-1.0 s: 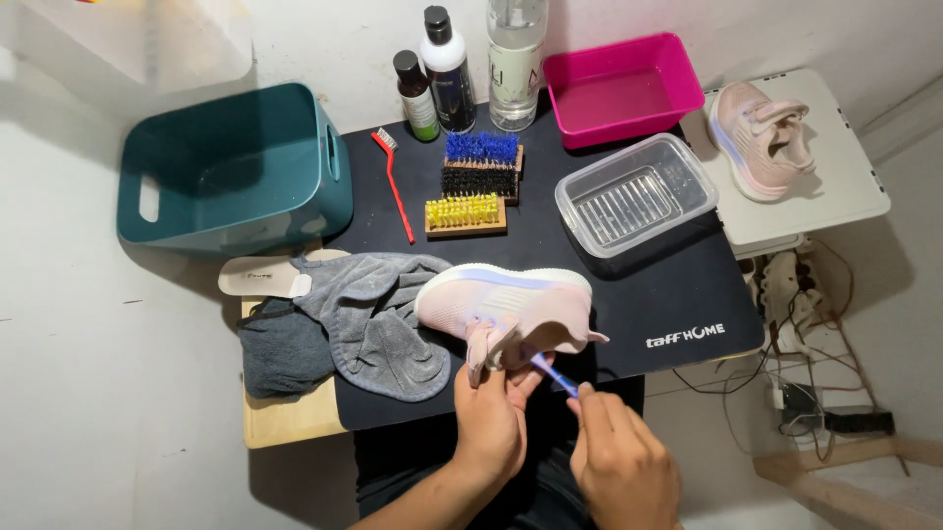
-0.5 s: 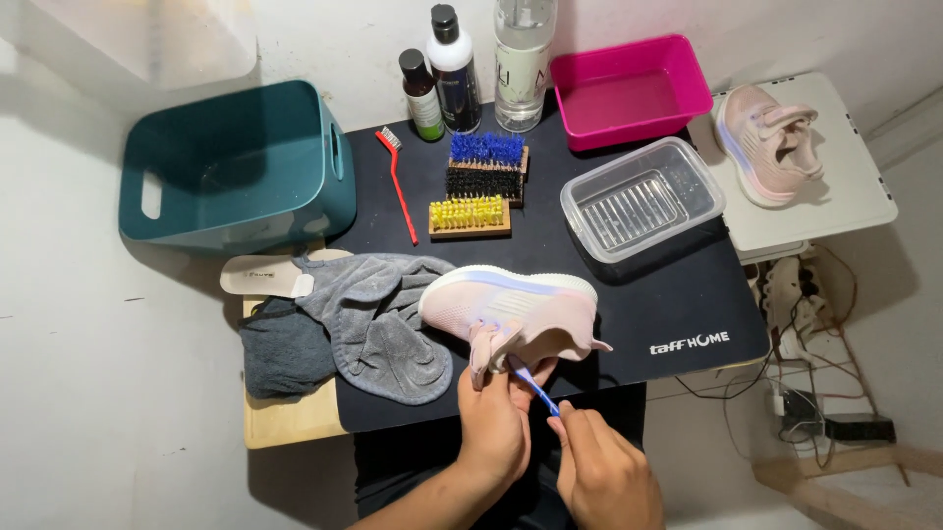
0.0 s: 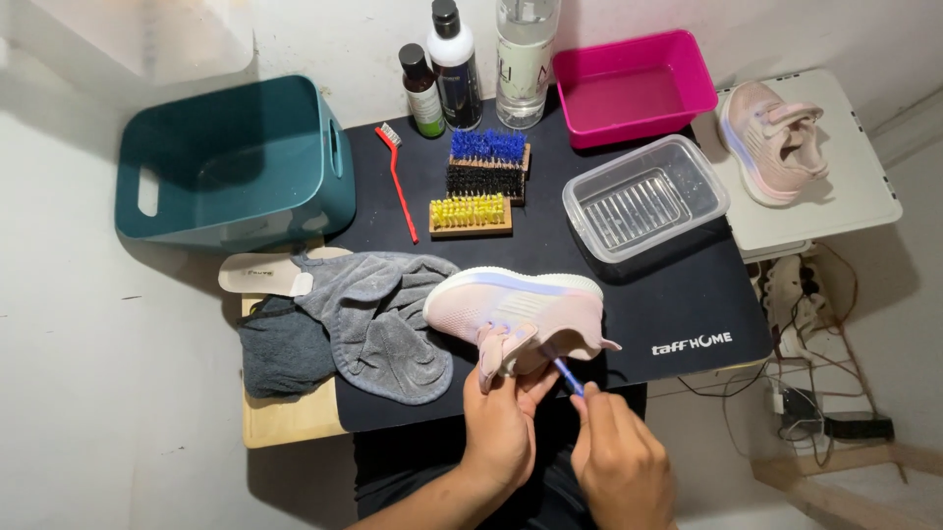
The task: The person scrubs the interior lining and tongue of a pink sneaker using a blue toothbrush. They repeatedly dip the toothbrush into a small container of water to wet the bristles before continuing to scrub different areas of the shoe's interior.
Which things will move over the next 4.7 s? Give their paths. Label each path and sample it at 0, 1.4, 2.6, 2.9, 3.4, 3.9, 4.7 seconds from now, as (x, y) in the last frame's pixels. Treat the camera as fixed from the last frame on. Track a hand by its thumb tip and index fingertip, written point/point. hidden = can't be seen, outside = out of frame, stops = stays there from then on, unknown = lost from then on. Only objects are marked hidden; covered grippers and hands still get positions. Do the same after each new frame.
pink sneaker: (516, 317) (539, 341) (548, 337) stops
blue toothbrush: (569, 377) (747, 218) (719, 216) (715, 232) (675, 254) (669, 254) (697, 243)
clear plastic container: (645, 202) (645, 202) (653, 219) (651, 227) (664, 222) (670, 221) (662, 205)
left hand: (521, 351)/(521, 323) (501, 345)/(473, 367) (599, 189)/(605, 176) (598, 194)/(606, 187) (612, 196)/(622, 186) (623, 197)/(631, 190) (607, 185)/(606, 181)
right hand: (576, 398)/(587, 389) (704, 232)/(764, 201) (691, 234)/(737, 203) (729, 271)/(737, 266) (712, 270)/(704, 273) (706, 268)/(698, 269) (715, 265)/(715, 265)

